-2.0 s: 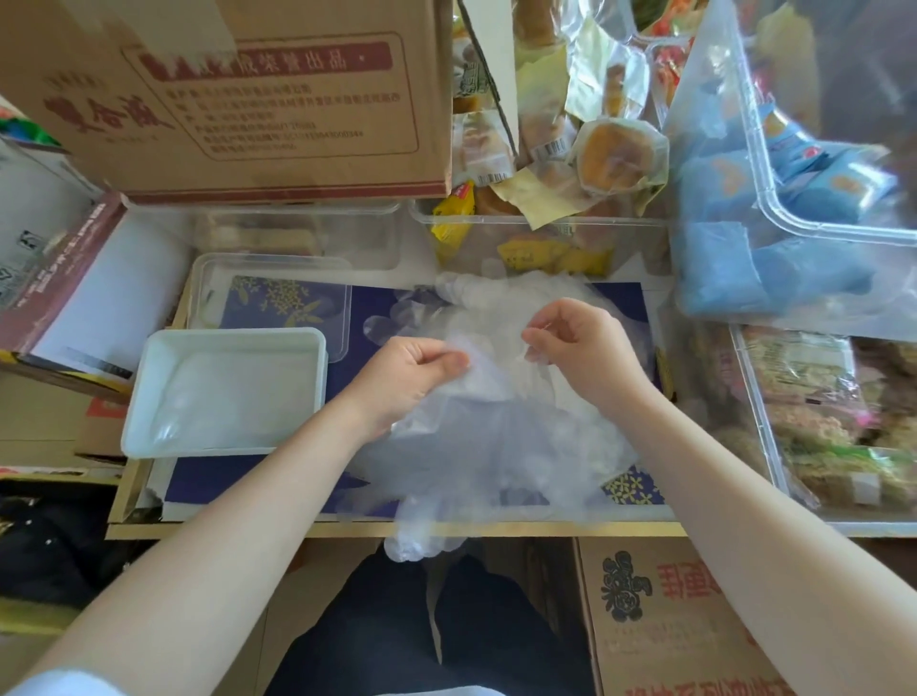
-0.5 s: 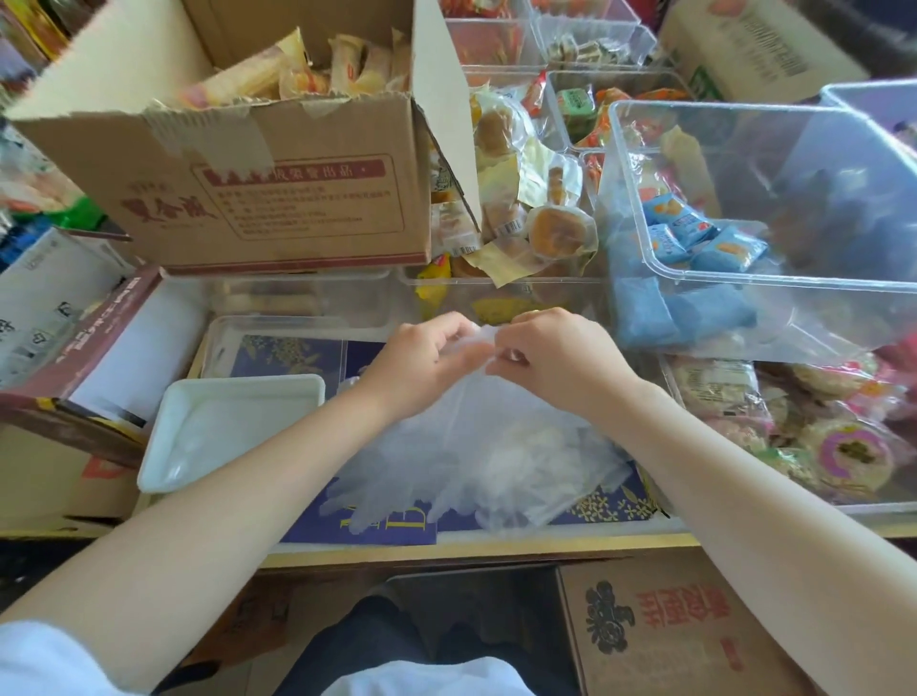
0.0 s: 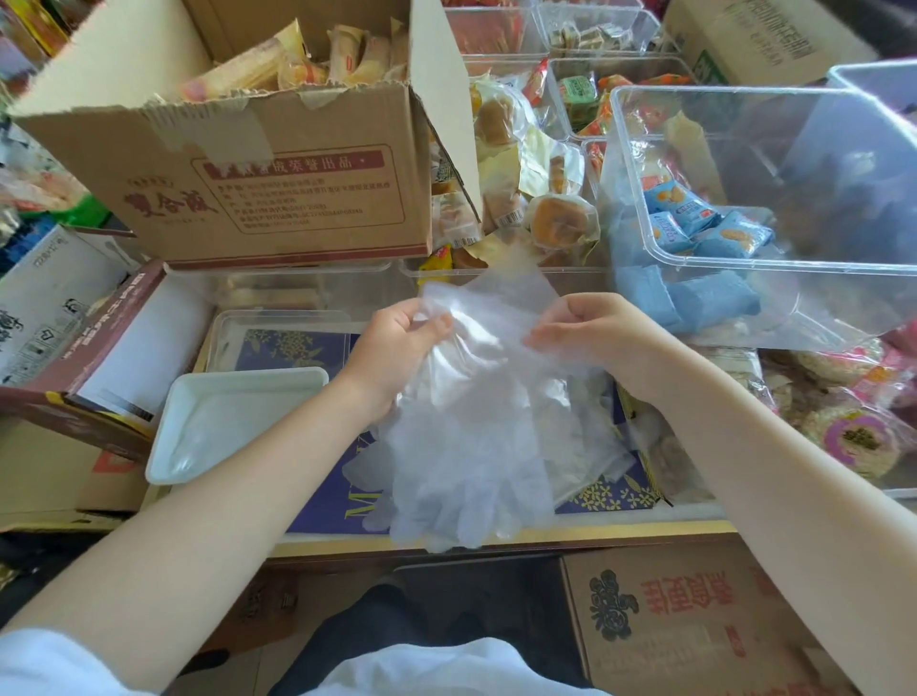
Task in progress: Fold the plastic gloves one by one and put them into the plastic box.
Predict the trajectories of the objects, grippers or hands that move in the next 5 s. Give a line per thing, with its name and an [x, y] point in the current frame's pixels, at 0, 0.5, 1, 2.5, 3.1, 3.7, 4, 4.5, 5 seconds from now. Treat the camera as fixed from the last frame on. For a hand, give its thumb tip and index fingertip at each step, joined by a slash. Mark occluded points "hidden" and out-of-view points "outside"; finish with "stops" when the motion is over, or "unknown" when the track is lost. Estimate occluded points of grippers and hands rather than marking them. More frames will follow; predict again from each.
clear plastic gloves: [466, 416] [408, 396] [461, 368] [444, 402] [471, 428] [467, 400] [467, 408] [477, 412] [480, 382]
left hand: [452, 314]/[459, 325] [384, 295]/[394, 316] [433, 296]/[427, 314] [420, 311]/[436, 313] [459, 317]/[470, 334] [454, 373]/[463, 381] [471, 379]/[464, 384] [426, 355]/[444, 352] [411, 383]/[406, 382]
right hand: [524, 336]/[539, 340] [571, 285]/[559, 317] [513, 336]/[474, 363] [485, 333]/[487, 336] [485, 315]/[491, 317] [480, 352]/[493, 355] [481, 359]/[519, 363] [509, 359]/[493, 379] [511, 383]/[501, 374]

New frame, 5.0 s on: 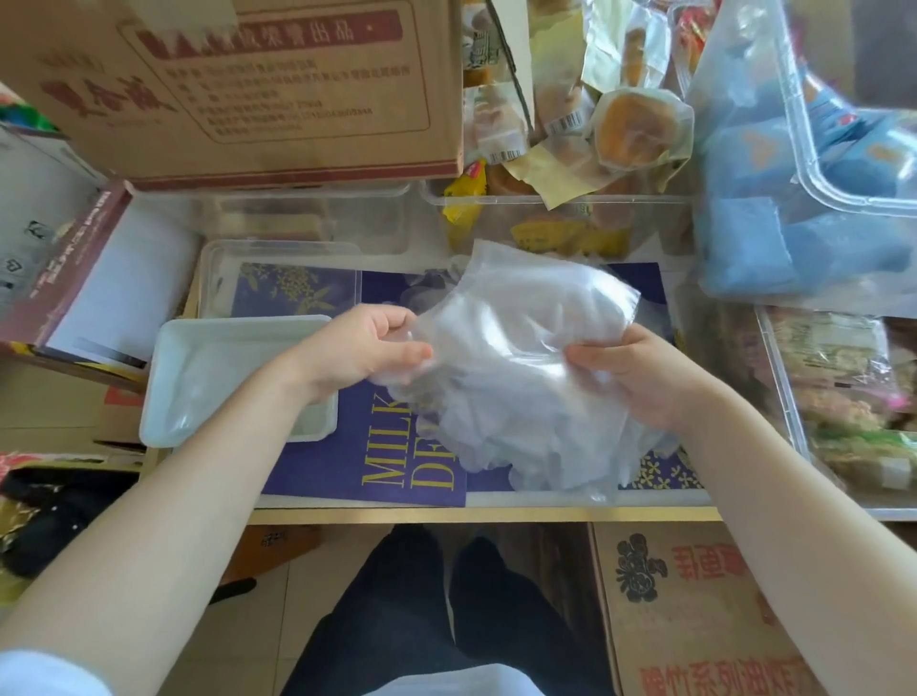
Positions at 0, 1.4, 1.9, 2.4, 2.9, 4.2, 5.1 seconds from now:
clear plastic gloves: [523, 352] [414, 316] [392, 314] [479, 370] [514, 336] [393, 399] [245, 397]
left hand: [438, 352]/[432, 351] [358, 245]/[365, 269] [304, 241]/[364, 267] [436, 328]/[497, 259] [437, 304]/[439, 312] [374, 317]/[372, 270] [179, 356]/[195, 375]
right hand: [561, 353]/[548, 340] [448, 323]/[450, 345] [456, 341]/[459, 361] [556, 354]/[521, 339] [578, 319]/[560, 300] [373, 347]/[389, 353] [297, 358]/[291, 340]

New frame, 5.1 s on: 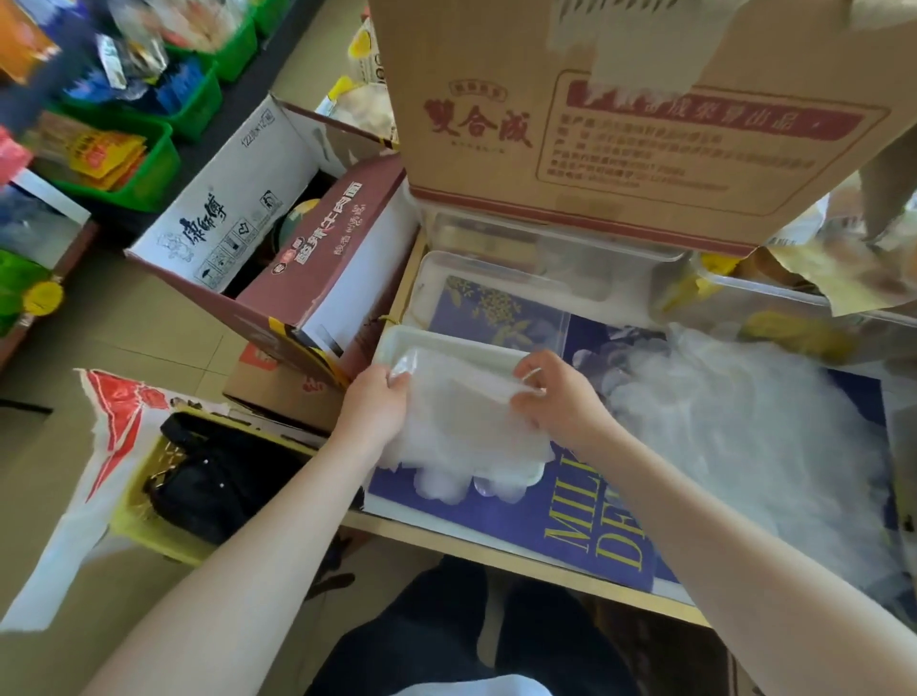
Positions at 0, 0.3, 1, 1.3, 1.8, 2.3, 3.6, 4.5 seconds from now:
clear plastic gloves: [458, 420] [454, 400] [461, 393] [479, 397] [471, 393] stops
clear plastic gloves: hidden hidden hidden hidden hidden [735, 504] [740, 503] [601, 464]
left hand: [402, 362]/[403, 382] [425, 390]/[404, 356] [407, 413]/[421, 400] [419, 401]/[437, 377] [611, 448]/[595, 451] [724, 500]/[740, 431] [759, 440]/[735, 412] [591, 374]/[592, 399]
right hand: [519, 396]/[515, 375] [534, 379]/[518, 362] [488, 435]/[483, 388] [529, 442]/[546, 442] [706, 488]/[747, 455] [766, 484]/[756, 486] [768, 424]/[743, 426] [686, 455]/[717, 420]

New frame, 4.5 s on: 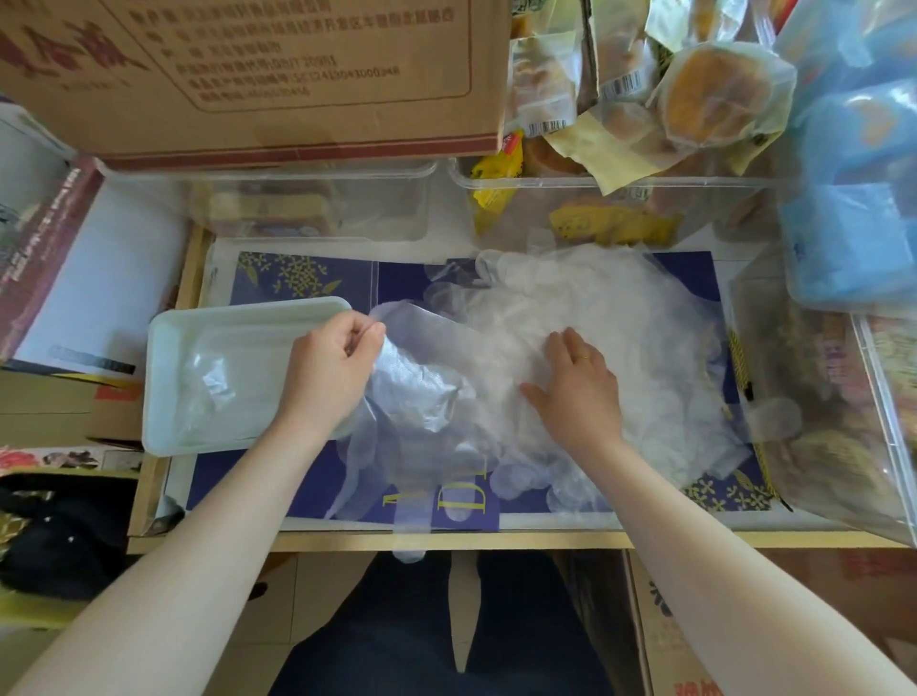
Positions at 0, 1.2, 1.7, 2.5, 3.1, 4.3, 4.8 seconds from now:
clear plastic gloves: [413, 416] [481, 363] [450, 327] [391, 311] [554, 421] [516, 405] [457, 374]
left hand: [374, 324]/[374, 351] [424, 331]/[432, 325] [372, 266]/[370, 252] [331, 219]/[343, 232] [534, 250]/[595, 252] [512, 328]/[519, 325] [409, 277]/[436, 298]
right hand: [525, 380]/[555, 336] [562, 249]/[542, 283] [523, 322]/[533, 272] [589, 254]/[600, 268] [554, 282]/[566, 279] [505, 320]/[526, 324] [484, 319]/[504, 338]

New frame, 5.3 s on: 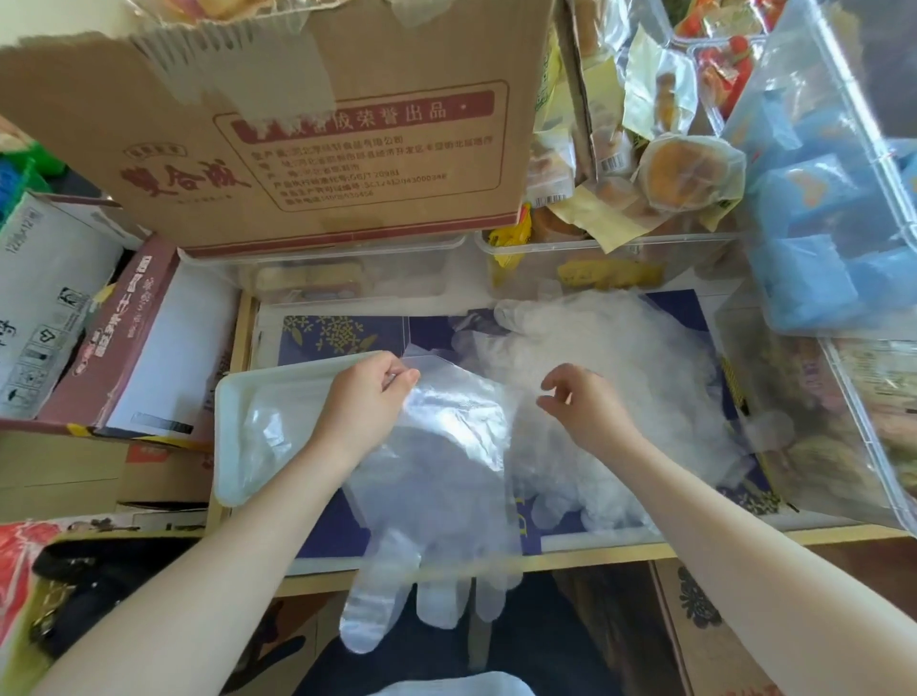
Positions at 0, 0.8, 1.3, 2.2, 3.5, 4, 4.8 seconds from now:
clear plastic gloves: [437, 481] [494, 442] [557, 429] [457, 359] [598, 377] [581, 383] [553, 377]
left hand: [411, 368]/[407, 386] [528, 368]/[538, 371] [577, 376]/[604, 377] [443, 260]/[464, 266] [514, 365]/[512, 385] [562, 341]/[550, 339] [546, 326]/[552, 337]
right hand: [537, 395]/[547, 386] [615, 363]/[619, 367] [644, 356]/[680, 285] [607, 380]/[602, 392] [608, 289]/[625, 314] [594, 305]/[590, 315] [597, 347]/[592, 349]

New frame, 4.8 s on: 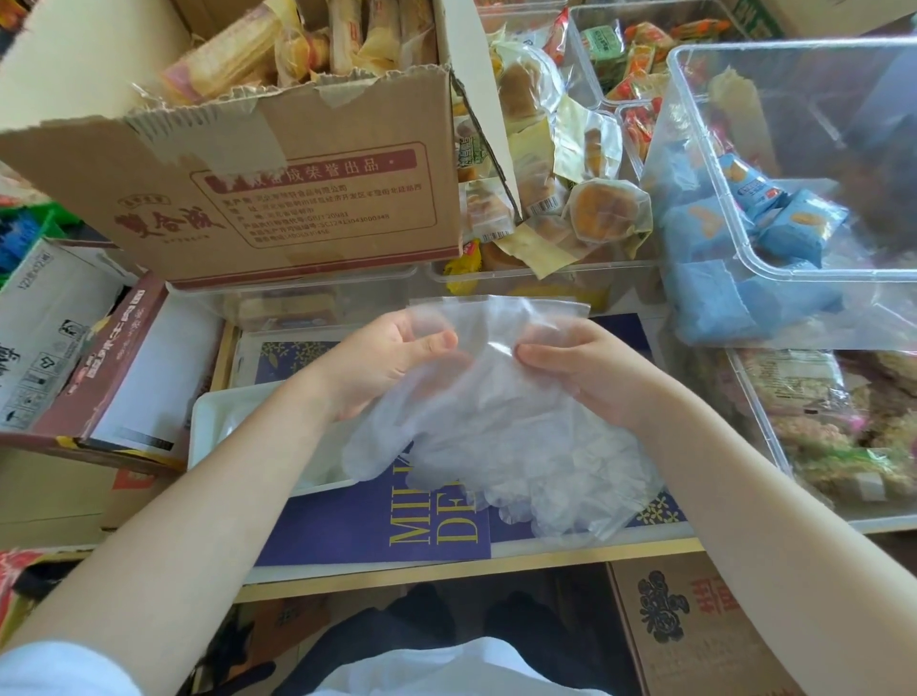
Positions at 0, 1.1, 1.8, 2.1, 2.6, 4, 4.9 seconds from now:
clear plastic gloves: [473, 380] [470, 381] [440, 422] [429, 426] [434, 445] [375, 381] [411, 387]
left hand: [460, 335]/[470, 345] [436, 366]/[442, 370] [384, 361]/[387, 370] [405, 362]/[402, 365] [419, 382]/[430, 379] [344, 314]/[346, 337] [405, 341]/[418, 351]
right hand: [513, 354]/[507, 356] [507, 349]/[500, 342] [528, 452]/[529, 469] [557, 426]/[569, 396] [569, 412]/[564, 411] [554, 313]/[555, 340] [418, 379]/[397, 370]

